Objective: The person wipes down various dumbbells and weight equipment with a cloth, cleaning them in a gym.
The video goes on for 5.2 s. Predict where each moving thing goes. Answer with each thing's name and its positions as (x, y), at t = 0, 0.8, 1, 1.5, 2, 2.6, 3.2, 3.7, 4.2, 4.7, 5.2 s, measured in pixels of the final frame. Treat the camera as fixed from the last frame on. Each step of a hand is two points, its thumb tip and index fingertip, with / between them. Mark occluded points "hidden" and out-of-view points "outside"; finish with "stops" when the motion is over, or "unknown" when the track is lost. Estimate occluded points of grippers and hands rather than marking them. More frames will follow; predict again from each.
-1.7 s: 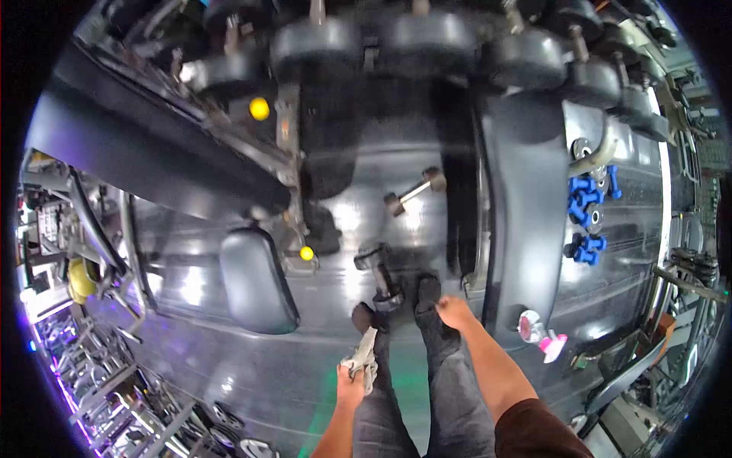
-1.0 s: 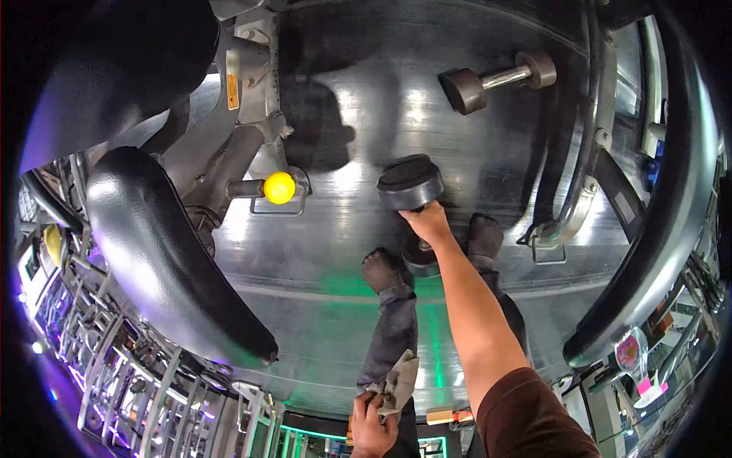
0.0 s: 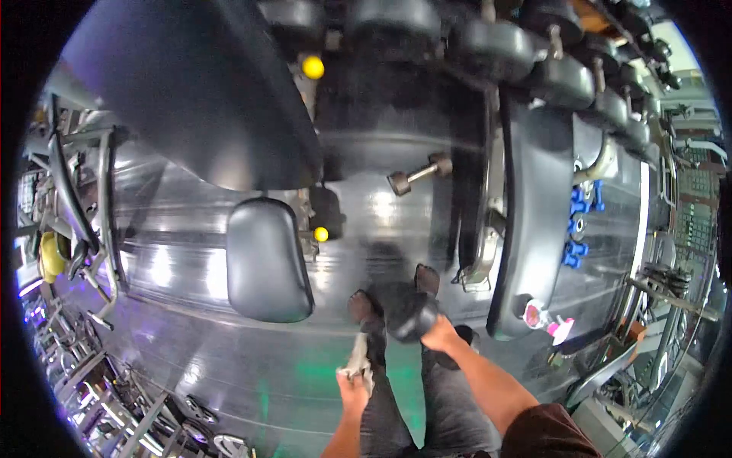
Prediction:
large black dumbbell: (430, 330) outside hidden hidden hidden hidden hidden hidden hidden hidden hidden
right hand: (427, 334)/(435, 321) outside unknown

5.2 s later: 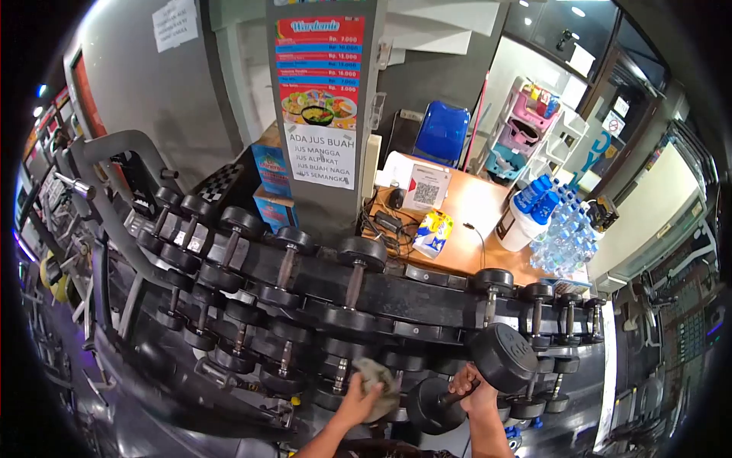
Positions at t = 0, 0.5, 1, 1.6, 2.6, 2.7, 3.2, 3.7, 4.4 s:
large black dumbbell: (471, 382) (469, 379) (461, 391) (450, 391) (430, 305) (427, 304) (427, 300) stops
beige cleaning cloth: (377, 385) (433, 328) (454, 277) (409, 273) (392, 279) (393, 279) (396, 282) (397, 306) outside
left hand: (381, 386)/(372, 375) (422, 335)/(426, 330) (447, 287)/(454, 275) (410, 289)/(404, 289) (394, 295)/(397, 283) (393, 295)/(396, 282) (394, 299)/(394, 283) (396, 307)/(389, 297) outside
right hand: (479, 360)/(472, 378) (477, 351)/(466, 370) (466, 362)/(454, 380) (450, 367)/(444, 382) (419, 282)/(423, 288) (416, 282)/(420, 288) (425, 292)/(435, 293) (418, 382)/(425, 372) outside

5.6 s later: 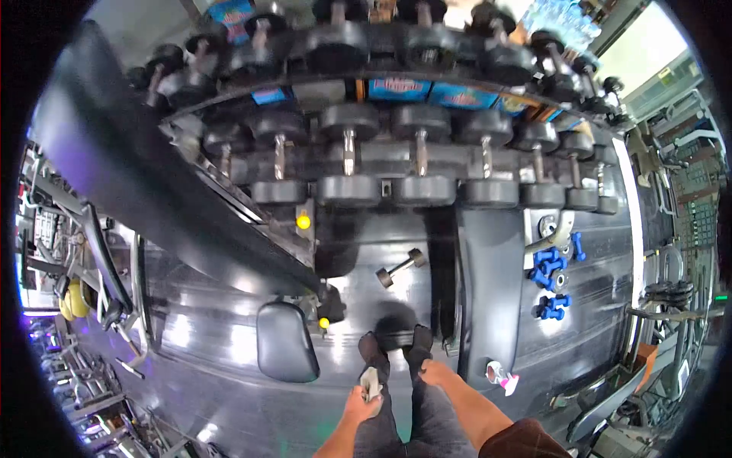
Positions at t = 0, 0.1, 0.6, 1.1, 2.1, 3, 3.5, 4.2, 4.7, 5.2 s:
small brown metal dumbbell with chrome handle: (400, 267) (400, 267) (400, 267) (405, 274) (410, 343) (424, 450) hidden hidden hidden hidden
beige cleaning cloth: (369, 384) (380, 382) (392, 388) (387, 372) (386, 385) outside hidden hidden hidden hidden
left hand: (380, 398)/(365, 391) (385, 396)/(375, 389) (398, 395)/(393, 393) (392, 378)/(384, 381) (389, 397)/(381, 395) outside unknown
right hand: (419, 372)/(424, 366) (415, 358)/(420, 354) (401, 280)/(399, 272) (402, 277)/(402, 277) (400, 345)/(407, 340) outside unknown

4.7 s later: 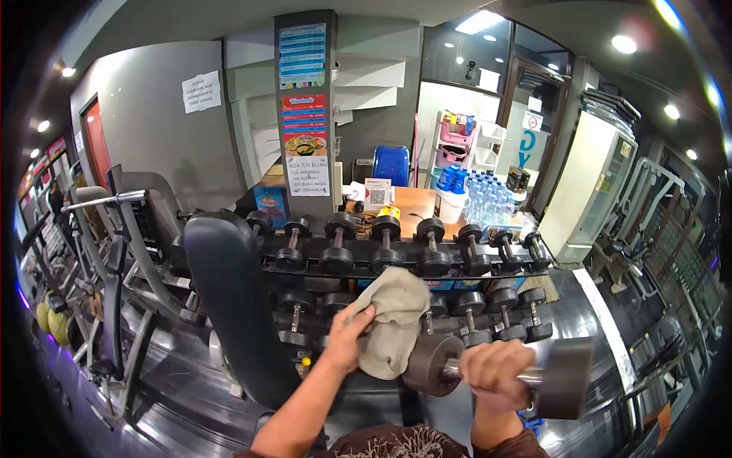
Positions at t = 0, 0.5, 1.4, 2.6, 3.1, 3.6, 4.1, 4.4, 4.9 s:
small brown metal dumbbell with chrome handle: (499, 373) (553, 355) (469, 302) (401, 234) (366, 244) (363, 256) (362, 253) (362, 250) (363, 238)
beige cleaning cloth: (391, 321) (463, 316) (391, 279) (292, 291) (301, 297) (309, 292) (315, 296) (312, 302) (298, 295)
left hand: (376, 307)/(387, 297) (458, 352)/(457, 324) (395, 310)/(389, 294) (272, 278)/(280, 277) (288, 282)/(295, 283) (294, 281)/(300, 283) (299, 290)/(305, 289) (295, 296)/(303, 294) (284, 290)/(295, 283)
right hand: (507, 388)/(505, 391) (590, 336)/(572, 353) (447, 256)/(446, 280) (383, 198)/(389, 204) (356, 215)/(362, 218) (354, 226)/(359, 230) (355, 225)/(360, 231) (360, 229)/(369, 231) (362, 244)/(367, 235)

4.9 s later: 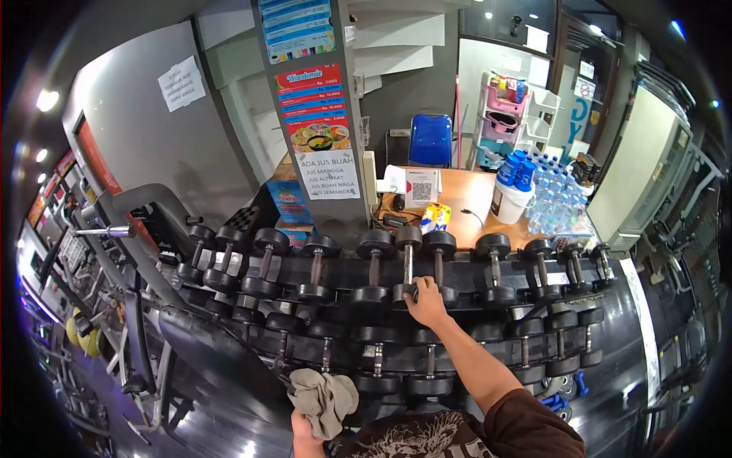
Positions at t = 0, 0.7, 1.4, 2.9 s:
beige cleaning cloth: (324, 401) (321, 439) outside hidden
left hand: (304, 397)/(318, 382) (309, 435)/(321, 427) outside unknown
right hand: (409, 296)/(416, 282) (378, 397)/(385, 383) outside/(381, 457) unknown

